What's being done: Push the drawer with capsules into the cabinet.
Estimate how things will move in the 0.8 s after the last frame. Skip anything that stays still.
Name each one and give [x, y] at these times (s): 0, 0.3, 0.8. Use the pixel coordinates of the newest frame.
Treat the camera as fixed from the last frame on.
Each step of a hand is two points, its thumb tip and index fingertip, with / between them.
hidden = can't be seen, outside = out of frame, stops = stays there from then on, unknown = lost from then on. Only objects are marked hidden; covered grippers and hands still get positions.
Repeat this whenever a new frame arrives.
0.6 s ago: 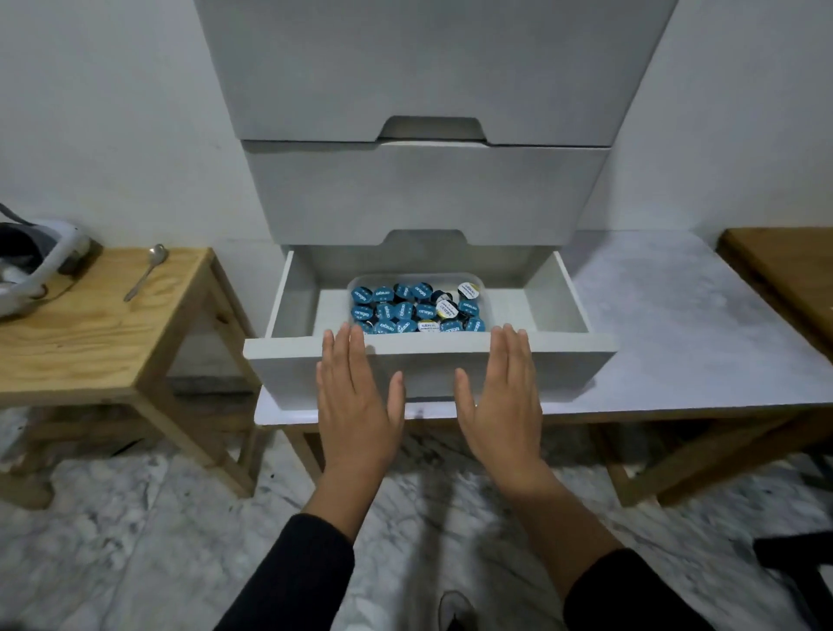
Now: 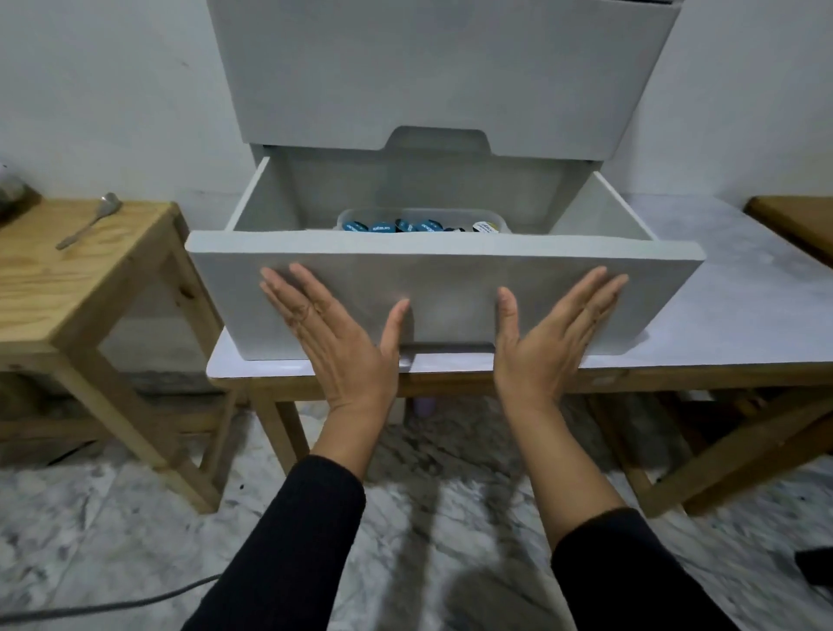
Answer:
white drawer with capsules: [442, 284] [438, 263] [431, 214]
left hand: [405, 294]/[290, 272] [404, 263]/[297, 245] [401, 205]/[313, 190]
right hand: [504, 283]/[602, 272] [490, 254]/[583, 243] [476, 202]/[550, 189]

